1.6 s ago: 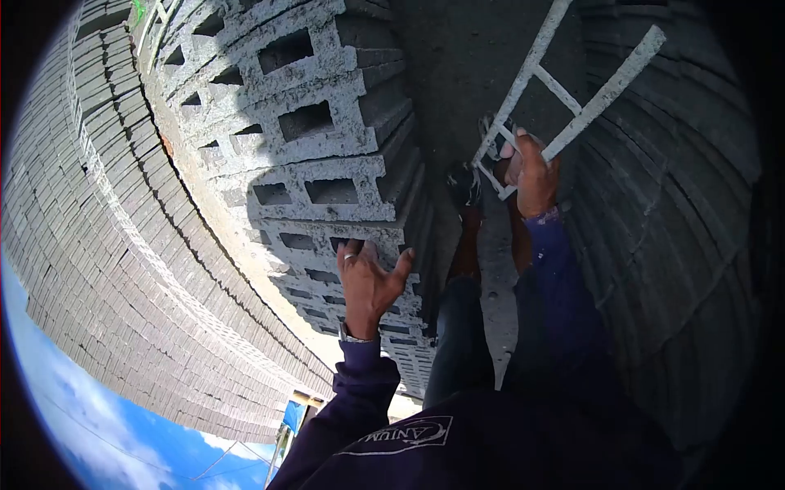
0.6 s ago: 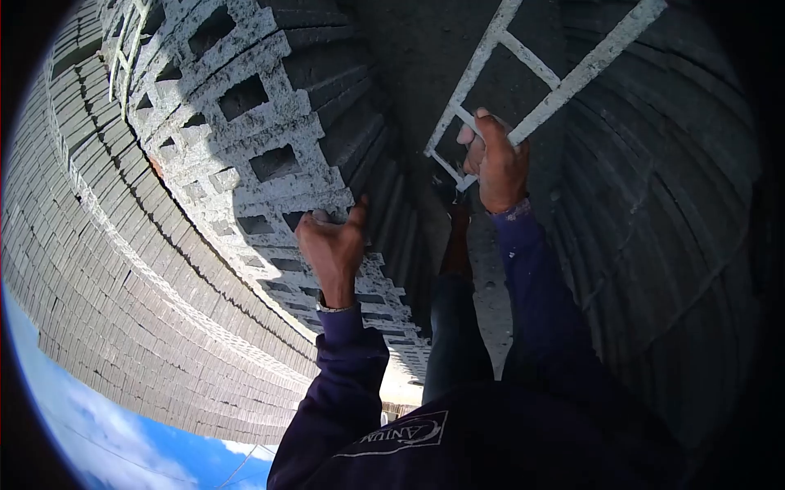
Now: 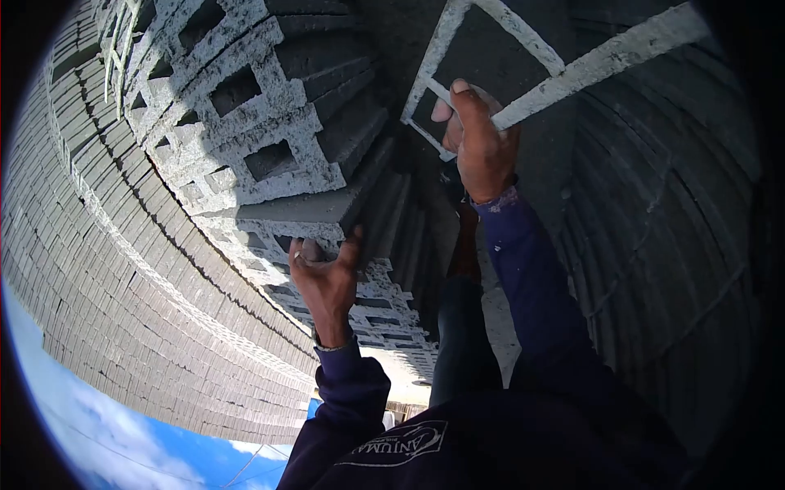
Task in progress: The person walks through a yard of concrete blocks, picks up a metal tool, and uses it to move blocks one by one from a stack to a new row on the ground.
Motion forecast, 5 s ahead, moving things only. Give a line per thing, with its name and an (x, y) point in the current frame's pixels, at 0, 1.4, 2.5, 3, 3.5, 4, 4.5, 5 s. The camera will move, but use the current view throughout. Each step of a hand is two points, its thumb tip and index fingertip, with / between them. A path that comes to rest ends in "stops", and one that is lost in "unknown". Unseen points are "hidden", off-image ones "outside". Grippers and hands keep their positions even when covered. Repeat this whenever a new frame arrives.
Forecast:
ladder-shaped metal tool: (513, 51) hidden (33, 272) (64, 229) (95, 218) (21, 282) hidden hidden
left hand: (359, 229)/(332, 222) (328, 136)/(295, 148) (312, 152)/(292, 160) (290, 155)/(286, 152) (250, 171)/(250, 155) (314, 154)/(293, 163) (320, 152)/(298, 165) (328, 160)/(302, 170)
right hand: (453, 89)/(443, 120) outside/(390, 69) (24, 273)/(44, 271) (80, 241)/(97, 235) (102, 230)/(128, 218) (39, 282)/(68, 267) (48, 261)/(92, 247) unknown

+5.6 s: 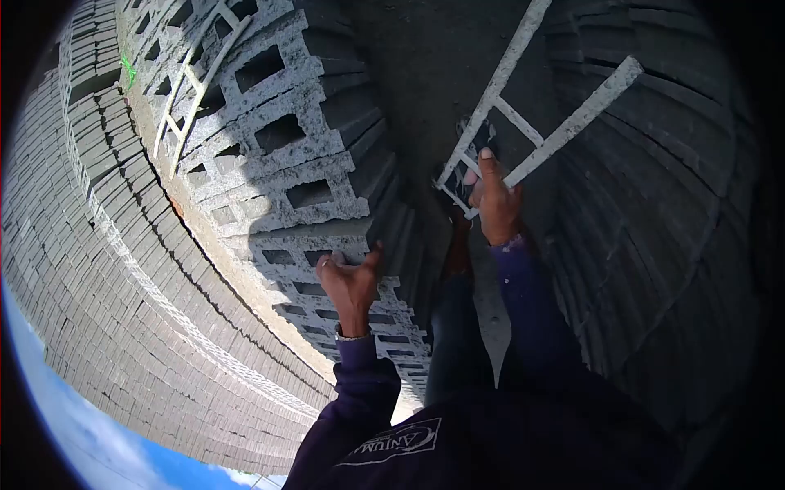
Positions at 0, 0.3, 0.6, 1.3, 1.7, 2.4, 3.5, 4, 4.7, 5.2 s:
ladder-shaped metal tool: (518, 125) (493, 109) (439, 121) (488, 104) (497, 62) (489, 45) (488, 12) (486, 12) (491, 7) (408, 4)
left hand: (371, 243)/(356, 251) (373, 251)/(358, 256) (376, 249)/(356, 253) (384, 254)/(355, 253) (368, 176)/(331, 193) (362, 198)/(339, 213) (357, 203)/(329, 207) (338, 110)/(307, 135) (346, 135)/(309, 159) (329, 135)/(304, 161)
right hand: (488, 151)/(474, 182) (454, 132)/(446, 163) (436, 142)/(434, 168) (470, 135)/(466, 165) (469, 101)/(464, 136) (459, 83)/(452, 120) (450, 47)/(444, 86) (451, 52)/(442, 92) (457, 35)/(445, 75) (391, 35)/(387, 64)

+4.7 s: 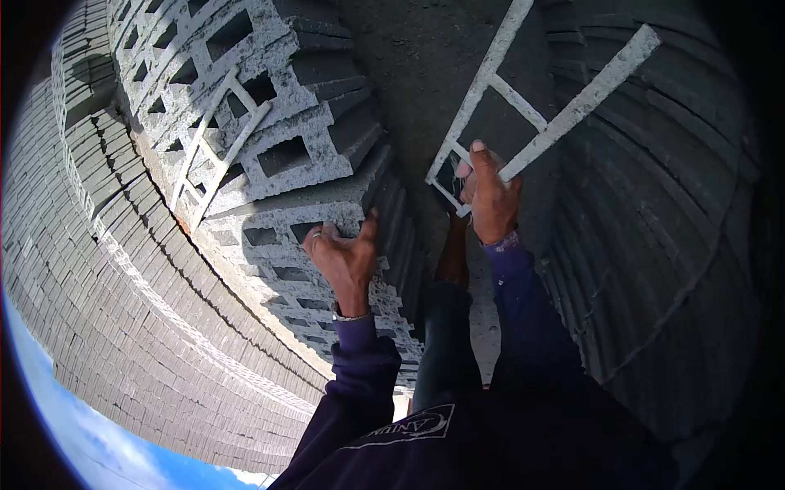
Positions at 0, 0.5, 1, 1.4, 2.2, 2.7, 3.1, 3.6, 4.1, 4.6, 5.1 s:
ladder-shaped metal tool: (516, 107) (430, 77) (560, 130) (563, 138) outside hidden outside outside outside outside outside
ladder-shaped metal tool: (212, 151) (212, 151) (212, 151) (222, 197) (288, 296) stops
left hand: (372, 218)/(335, 233) (359, 226)/(332, 237) (262, 221)/(254, 221) (221, 239)/(211, 229) (338, 125)/(305, 147) (341, 165)/(313, 171) (344, 160)/(320, 171) (340, 162)/(315, 174) (331, 164)/(312, 176) (341, 143)/(314, 169) (313, 58)/(277, 87)
right hand: (481, 142)/(465, 175) (413, 114)/(407, 142) (525, 165)/(515, 192) (527, 190)/(515, 219) (513, 36)/(513, 87) (29, 145)/(66, 168) outside/(352, 30) (442, 2)/(427, 35) (420, 14)/(412, 46) (448, 26)/(439, 56) outside

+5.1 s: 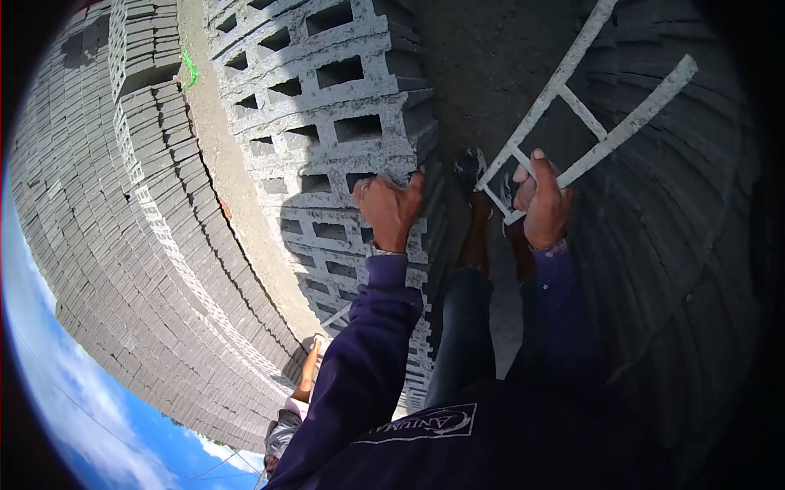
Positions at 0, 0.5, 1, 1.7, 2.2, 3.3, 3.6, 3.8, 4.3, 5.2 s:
ladder-shaped metal tool: (580, 118) (187, 117) (148, 134) (187, 117) (545, 88) (512, 72) (569, 66) (545, 20) (95, 85) (209, 81)
left hand: (423, 174)/(388, 181) (412, 180)/(393, 184) (413, 183)/(393, 187) (403, 198)/(390, 200) (414, 190)/(389, 198) (407, 194)/(375, 199) (389, 153)/(359, 147) (409, 116)/(380, 124) (403, 122)/(381, 133) (408, 129)/(391, 132)
right hand: (542, 153)/(523, 179) (190, 153)/(222, 161) (147, 160)/(178, 163) (216, 160)/(251, 169) (506, 113)/(491, 136) (493, 102)/(486, 124) (536, 99)/(523, 122) (509, 60)/(497, 90) (81, 82)/(108, 94) (232, 112)/(267, 119)

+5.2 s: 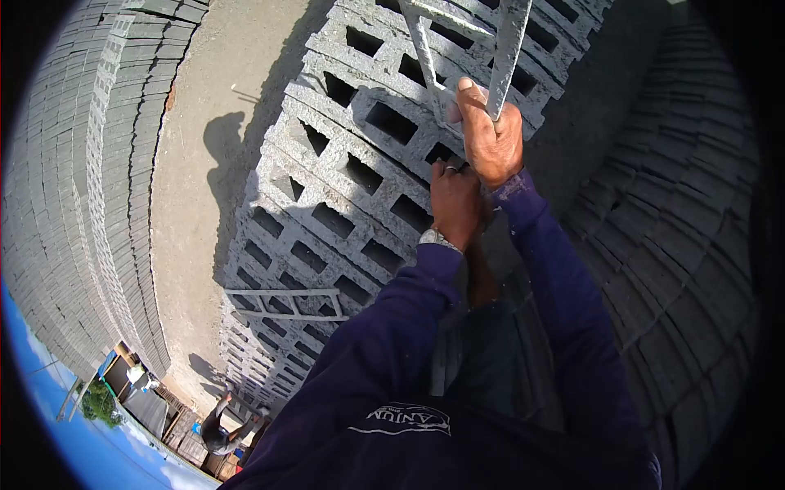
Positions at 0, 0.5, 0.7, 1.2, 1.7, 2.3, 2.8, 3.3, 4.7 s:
ladder-shaped metal tool: (469, 31) (423, 20) (558, 22) (605, 206) (544, 151) (545, 143) (660, 169) hidden (609, 150)
left hand: (485, 198)/(471, 188) (478, 199)/(468, 191) (480, 207)/(465, 196) (483, 203)/(459, 194) (480, 206)/(447, 200) (480, 203)/(452, 202) (533, 155)/(513, 127) (521, 146)/(499, 134) (503, 152)/(488, 142)
right hand: (464, 86)/(458, 117) (433, 73)/(435, 107) (514, 75)/(496, 113) (577, 202)/(559, 209) (536, 172)/(518, 182) (536, 160)/(522, 174) (636, 171)/(619, 184) unknown

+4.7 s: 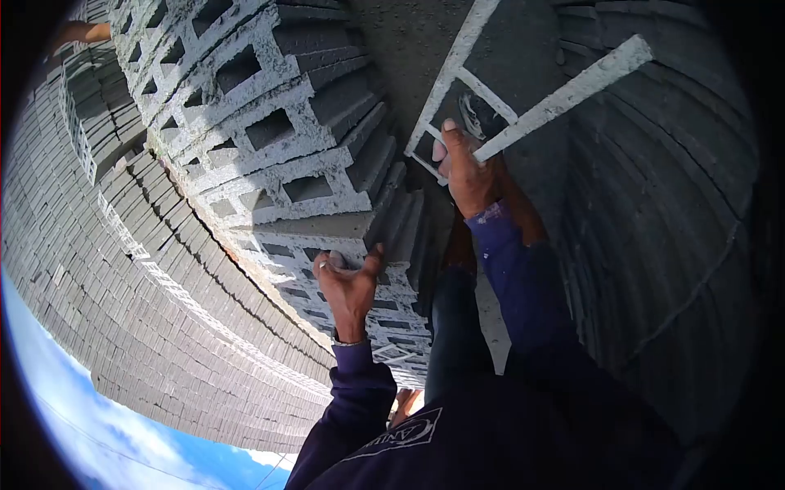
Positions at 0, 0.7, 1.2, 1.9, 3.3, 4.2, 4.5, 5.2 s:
ladder-shaped metal tool: (487, 98) (552, 46) (495, 4) (455, 9) hidden (92, 181) (66, 232) hidden
left hand: (371, 250)/(357, 251) (363, 216)/(328, 214) (353, 178)/(322, 192) (339, 199)/(312, 205) (309, 113)/(291, 127) (281, 123)/(272, 124) (300, 116)/(291, 123) (315, 110)/(292, 128)
right hand: (450, 120)/(442, 153) (512, 86)/(502, 120) (460, 46)/(453, 87) (413, 43)/(413, 83) unknown

